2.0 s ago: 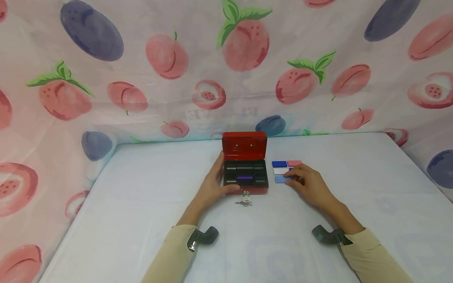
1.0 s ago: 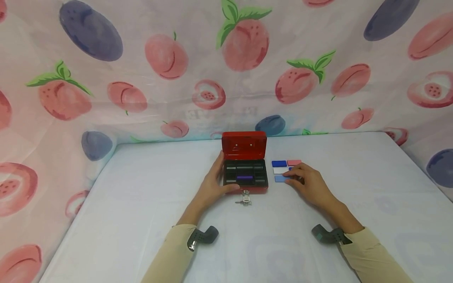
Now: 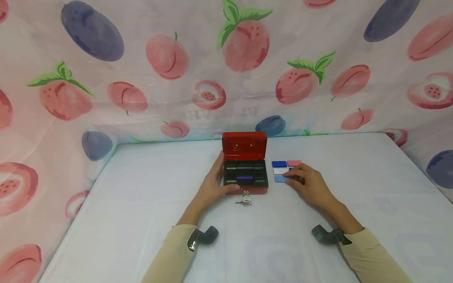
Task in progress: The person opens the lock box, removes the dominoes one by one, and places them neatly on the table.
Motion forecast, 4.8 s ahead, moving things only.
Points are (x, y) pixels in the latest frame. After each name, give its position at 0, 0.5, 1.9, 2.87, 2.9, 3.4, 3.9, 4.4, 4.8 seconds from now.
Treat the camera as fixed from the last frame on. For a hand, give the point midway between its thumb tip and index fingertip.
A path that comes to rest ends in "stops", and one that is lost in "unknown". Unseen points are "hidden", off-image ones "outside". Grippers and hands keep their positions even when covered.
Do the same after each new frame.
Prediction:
right hand: (286, 179) (286, 179) (286, 179) (269, 173) (268, 173) (257, 173) (248, 171) (245, 177) (246, 180)

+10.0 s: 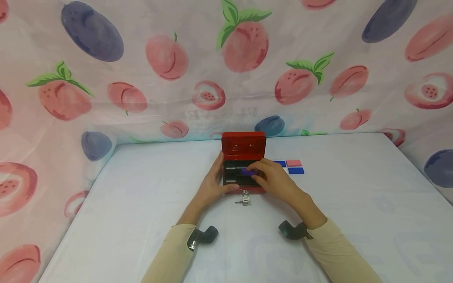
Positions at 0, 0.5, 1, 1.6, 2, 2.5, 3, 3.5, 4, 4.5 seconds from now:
purple domino: (249, 173) (248, 173) (248, 174) (256, 171) (267, 169) (281, 163) (289, 164) (295, 168) (297, 171) (299, 176)
right hand: (251, 175) (250, 176) (250, 175) (261, 172) (272, 170) (285, 163) (293, 165) (299, 167) (303, 170) (304, 174)

